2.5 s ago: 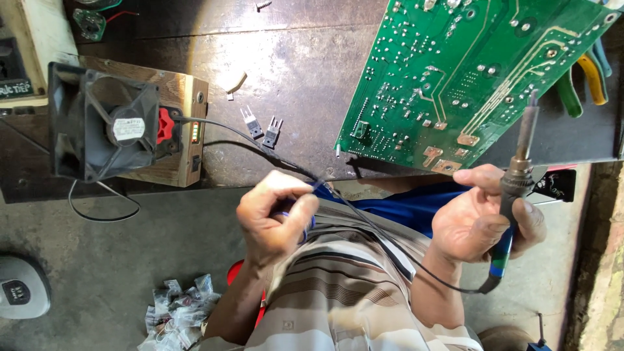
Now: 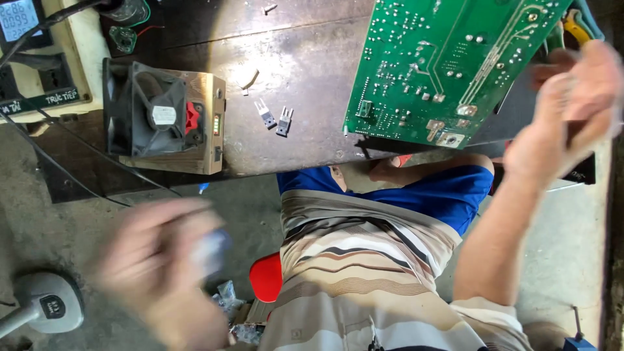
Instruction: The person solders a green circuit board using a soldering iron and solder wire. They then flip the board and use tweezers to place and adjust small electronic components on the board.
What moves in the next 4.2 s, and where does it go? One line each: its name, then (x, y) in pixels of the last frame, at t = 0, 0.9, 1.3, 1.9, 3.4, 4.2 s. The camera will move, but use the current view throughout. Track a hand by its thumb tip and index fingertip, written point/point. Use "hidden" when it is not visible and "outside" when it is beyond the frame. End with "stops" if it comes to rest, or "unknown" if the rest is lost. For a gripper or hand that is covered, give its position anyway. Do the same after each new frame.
green circuit board: (449, 54) (446, 66) (469, 66) (510, 134) (439, 131) (400, 123)
blue and white solder wire spool: (210, 252) (303, 73) stops
left hand: (174, 211)/(189, 211) (361, 112)/(351, 70) (395, 104)/(393, 35) (461, 209)/(497, 207) (390, 169)/(404, 166) (313, 138)/(307, 102)
right hand: (556, 80)/(595, 63) (456, 109)/(470, 105) (560, 58)/(591, 20) outside (516, 112)/(523, 127) (488, 125)/(501, 156)

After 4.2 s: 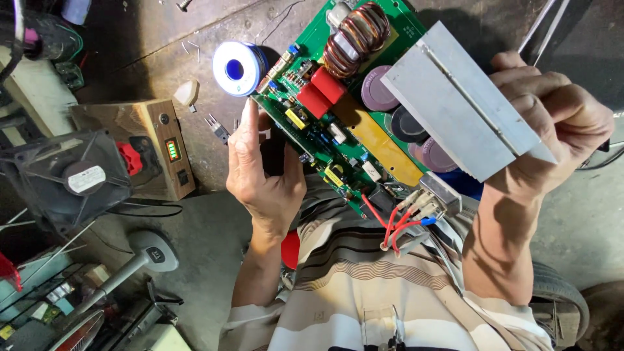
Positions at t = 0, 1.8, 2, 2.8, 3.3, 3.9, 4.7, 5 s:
green circuit board: (380, 112) (429, 74) (421, 81) (419, 71) (404, 75) stops
metal tweezers: (544, 27) hidden (515, 231) (471, 194) (423, 155) stops
left hand: (280, 139)/(249, 109) (365, 160)/(311, 112) (368, 154)/(302, 98) (387, 162)/(321, 105) (394, 155)/(313, 112) (397, 152)/(313, 111) stops
right hand: (524, 93)/(546, 133) (607, 232)/(611, 253) (498, 229)/(500, 195) (459, 225)/(465, 166) (415, 169)/(409, 157) (421, 162)/(410, 152) (426, 156)/(413, 147) (432, 159)/(409, 149)

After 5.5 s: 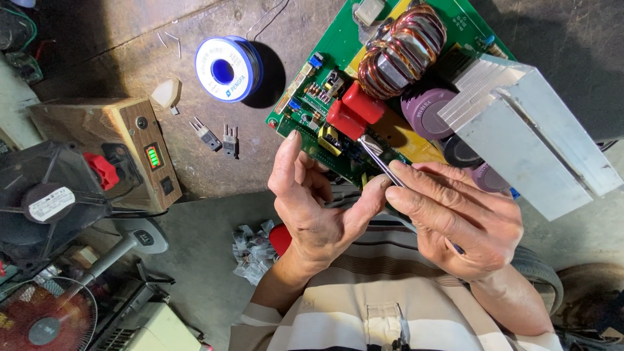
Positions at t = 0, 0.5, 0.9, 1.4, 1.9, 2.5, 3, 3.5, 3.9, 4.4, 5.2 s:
green circuit board: (394, 99) (396, 102) (394, 105) (393, 109) (398, 117) (400, 114) (400, 115) (403, 115) (386, 138) (336, 175) (336, 175)
metal tweezers: (410, 194) (415, 195) (412, 196) (408, 199) (413, 203) (408, 200) (407, 201) (409, 201) (409, 199) (539, 206) (323, 257)
tiny electronic component: (175, 111) (175, 111) (175, 111) (175, 111) (175, 111) (175, 111) (175, 111) (175, 111) (175, 111) (175, 111) (245, 161)
left hand: (384, 179)/(296, 137) (383, 181)/(297, 137) (381, 180)/(296, 137) (381, 184)/(297, 140) (383, 188)/(297, 139) (376, 184)/(295, 138) (375, 184)/(296, 140) (377, 186)/(297, 141) (376, 191)/(294, 141) (157, 134)/(147, 128) (183, 106)/(174, 109)
right hand: (423, 201)/(394, 190) (431, 201)/(399, 191) (430, 206)/(395, 191) (417, 202)/(393, 191) (411, 207)/(397, 200) (416, 204)/(392, 197) (424, 205)/(388, 196) (433, 209)/(389, 198) (409, 207)/(401, 196) (562, 277)/(547, 219) (323, 269)/(313, 258)

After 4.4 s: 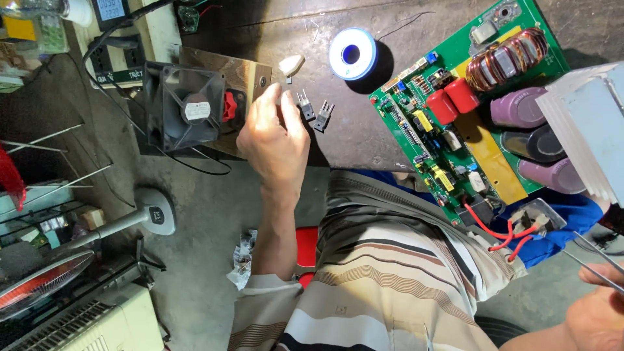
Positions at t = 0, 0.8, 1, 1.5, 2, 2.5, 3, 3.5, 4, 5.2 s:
metal tweezers: (600, 265) (411, 230) (394, 199) (469, 248) (469, 241) (480, 247) (483, 250) (462, 234) (460, 190) (474, 179)
tiny electronic component: (289, 81) (339, 136) (352, 151) (388, 190) (405, 189) (411, 194) (413, 196) (403, 165) (402, 133) (410, 130)
left hand: (285, 94)/(279, 87) (318, 76)/(305, 79) (332, 120)/(326, 118) (381, 190)/(384, 185) (402, 191)/(404, 190) (409, 197)/(413, 193) (410, 199)/(416, 195) (396, 170)/(410, 163) (390, 138)/(403, 126) (395, 124)/(411, 116)
right hand: (620, 340)/(604, 283) (405, 243)/(403, 227) (382, 194)/(386, 180) (453, 253)/(462, 243) (446, 233)/(473, 249) (455, 236)/(491, 249) (459, 237)/(493, 252) (467, 242)/(450, 234) (434, 172)/(440, 188) (438, 165)/(460, 181)

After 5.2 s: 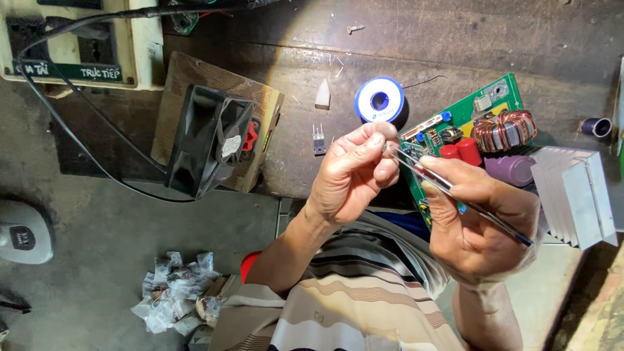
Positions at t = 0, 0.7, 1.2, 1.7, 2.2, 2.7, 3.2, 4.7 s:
green circuit board: (480, 158) (480, 158) (480, 158) (480, 158) (480, 158) (525, 147) (479, 164) (442, 145)
metal tweezers: (458, 195) (453, 197) (458, 202) (455, 203) (532, 256) (584, 279) (570, 228) (493, 167)
tiny electronic component: (387, 147) (385, 156) (384, 160) (383, 163) (441, 191) (494, 215) (488, 199) hidden
left hand: (379, 141)/(393, 134) (381, 145)/(398, 150) (381, 147)/(396, 157) (381, 149)/(387, 168) (370, 173)/(382, 173) (443, 225)/(416, 179) (422, 191)/(407, 188) (419, 221)/(428, 196)
right hand: (426, 181)/(445, 196) (422, 187)/(447, 200) (428, 193)/(453, 207) (428, 192)/(446, 207) (511, 226)/(514, 249) (571, 260)/(563, 265) (542, 221)/(572, 229) (470, 175)/(481, 167)

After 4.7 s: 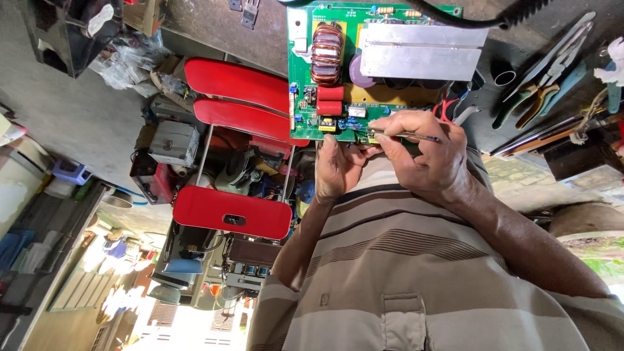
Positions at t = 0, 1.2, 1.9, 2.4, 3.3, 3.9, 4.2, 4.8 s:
metal tweezers: (402, 135) (393, 144) (392, 145) (386, 146) (397, 144) stops
left hand: (326, 133)/(349, 108) (335, 138)/(343, 115) (339, 137)/(346, 117) stops
right hand: (378, 130)/(390, 130) (376, 141)/(387, 146) (376, 143)/(383, 148) (379, 145)/(378, 149) (376, 142)/(388, 144) stops

